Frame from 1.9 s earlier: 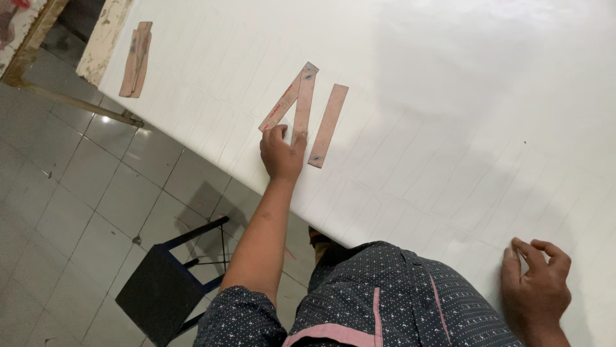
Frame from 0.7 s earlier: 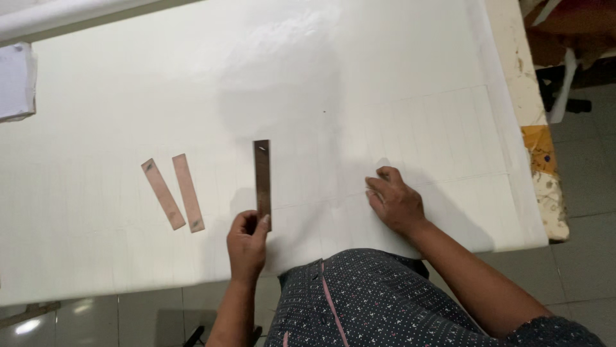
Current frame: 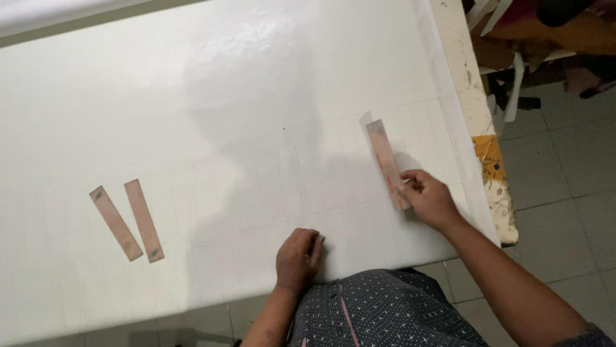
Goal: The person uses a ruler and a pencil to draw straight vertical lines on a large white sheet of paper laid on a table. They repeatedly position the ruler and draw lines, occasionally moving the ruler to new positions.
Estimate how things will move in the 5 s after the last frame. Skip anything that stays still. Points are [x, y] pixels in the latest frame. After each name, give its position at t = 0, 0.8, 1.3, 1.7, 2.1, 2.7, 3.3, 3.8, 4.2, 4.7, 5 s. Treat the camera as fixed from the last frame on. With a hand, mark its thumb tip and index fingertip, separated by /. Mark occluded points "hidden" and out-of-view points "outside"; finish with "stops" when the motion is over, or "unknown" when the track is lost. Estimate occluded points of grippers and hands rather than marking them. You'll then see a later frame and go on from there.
pinkish-brown ruler strip with red print: [387, 164] [416, 65] [418, 69] [418, 67] [419, 66] stops
thin gold pencil: hidden [436, 76] hidden hidden hidden hidden hidden hidden hidden [430, 7] [424, 15]
left hand: [322, 238]/[317, 239] [389, 147]/[387, 132] [415, 103]/[412, 73] [417, 104]/[413, 72] [420, 101]/[414, 69] [421, 101]/[415, 69] [422, 102]/[416, 69] [420, 101]/[419, 72] [420, 102]/[418, 74] [422, 99]/[418, 59] [419, 96]/[420, 57]
right hand: [399, 186]/[400, 177] [424, 85]/[427, 79] [431, 92]/[429, 79] [429, 91]/[426, 78] [431, 90]/[427, 76] [433, 89]/[428, 76] [433, 91]/[429, 77] [431, 90]/[427, 76] [432, 90]/[428, 77] [431, 1]/[426, 8] [426, 14]/[423, 15]

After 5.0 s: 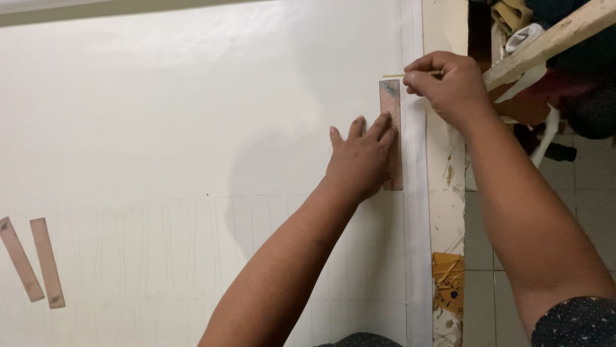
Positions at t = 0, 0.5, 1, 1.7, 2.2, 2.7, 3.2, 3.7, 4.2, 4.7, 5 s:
thin gold pencil: [409, 74] [407, 59] [400, 65] [415, 90] [424, 188] [411, 195] [403, 167] [407, 144] [397, 114] [411, 71] hidden
left hand: [382, 176]/[393, 127] [384, 173]/[392, 128] [383, 174]/[393, 128] [384, 171]/[392, 127] [380, 178]/[388, 133] [382, 178]/[390, 134] [383, 155]/[389, 137] [410, 189]/[409, 163] [405, 182]/[400, 155] [402, 179]/[394, 167] [377, 180]/[368, 135]
right hand: [411, 74]/[410, 72] [399, 63]/[405, 61] [395, 64]/[395, 66] [409, 90]/[412, 90] [417, 193]/[419, 189] [403, 198]/[405, 193] [393, 172]/[395, 165] [401, 148]/[403, 140] [385, 120]/[391, 118] [403, 68]/[402, 73] [404, 158]/[403, 139]

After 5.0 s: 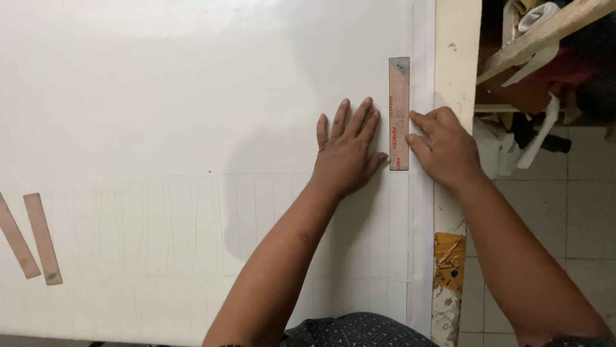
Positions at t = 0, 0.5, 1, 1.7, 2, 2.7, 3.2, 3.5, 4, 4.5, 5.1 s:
pinkish-brown ruler strip with red print: [399, 114] [380, 120] [377, 112] [376, 115] [374, 116] [375, 117] [375, 117] hidden hidden hidden hidden
thin gold pencil: hidden hidden hidden hidden hidden [419, 166] [240, 314] outside outside hidden hidden
left hand: [383, 159]/[376, 112] [372, 158]/[371, 109] [368, 154]/[369, 104] [373, 158]/[369, 107] [371, 159]/[366, 108] [360, 186]/[356, 164] [222, 335]/[232, 321] outside outside outside outside
right hand: [412, 137]/[411, 118] [393, 144]/[394, 121] [400, 138]/[388, 115] [391, 146]/[388, 119] [384, 151]/[385, 120] [437, 147]/[402, 145] [276, 302]/[261, 299] outside/[155, 341] outside outside outside

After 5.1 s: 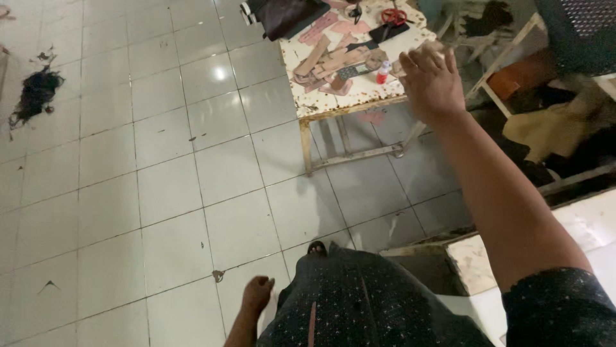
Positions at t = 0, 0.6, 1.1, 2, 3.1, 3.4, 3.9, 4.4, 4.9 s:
left hand: [277, 274]/[269, 275] [279, 238]/[273, 248] [309, 135]/[300, 128] [351, 71]/[350, 49] [367, 33]/[365, 38] [425, 31]/[427, 27] [483, 151]/[498, 151] [431, 77]/[440, 73] [338, 67]/[333, 69]
right hand: [405, 83]/[399, 55] [403, 55]/[401, 37] [379, 2]/outside [362, 87]/[365, 90] [469, 139]/[505, 118] [512, 213]/[558, 216] [500, 214]/[535, 222] [486, 219]/[510, 228] [418, 64]/[391, 83]

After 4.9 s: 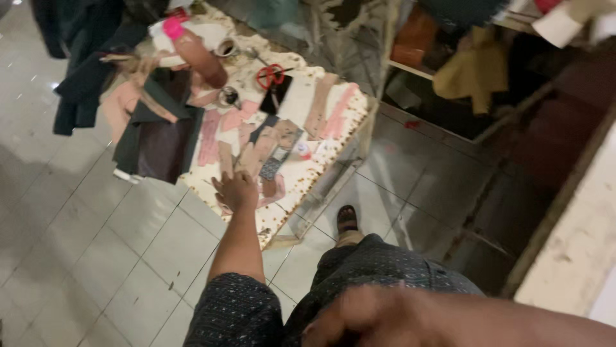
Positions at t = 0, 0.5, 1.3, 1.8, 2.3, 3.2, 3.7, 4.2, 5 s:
wooden drawer: hidden hidden hidden hidden hidden [218, 33] [212, 29] [220, 16] [226, 19]
left hand: [246, 169]/[243, 170] [275, 157]/[271, 154] [380, 140]/[391, 118] [420, 73]/[416, 53] outside [316, 222]/[286, 240] outside [169, 64]/[138, 77] [170, 65]/[151, 82]
right hand: outside [338, 255]/[345, 245] outside outside outside [252, 45]/[239, 51] [251, 43]/[246, 49] [268, 26]/[267, 32] [257, 49]/[258, 51]

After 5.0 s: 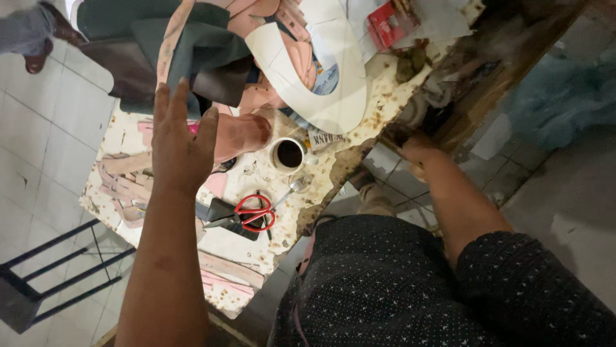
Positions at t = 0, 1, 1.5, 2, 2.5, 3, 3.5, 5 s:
thin pen refill: hidden hidden hidden hidden [112, 337] outside outside outside
left hand: [213, 112]/[182, 82] [228, 78]/[178, 42] [146, 120]/[90, 91] [128, 228]/[115, 220] outside outside outside outside

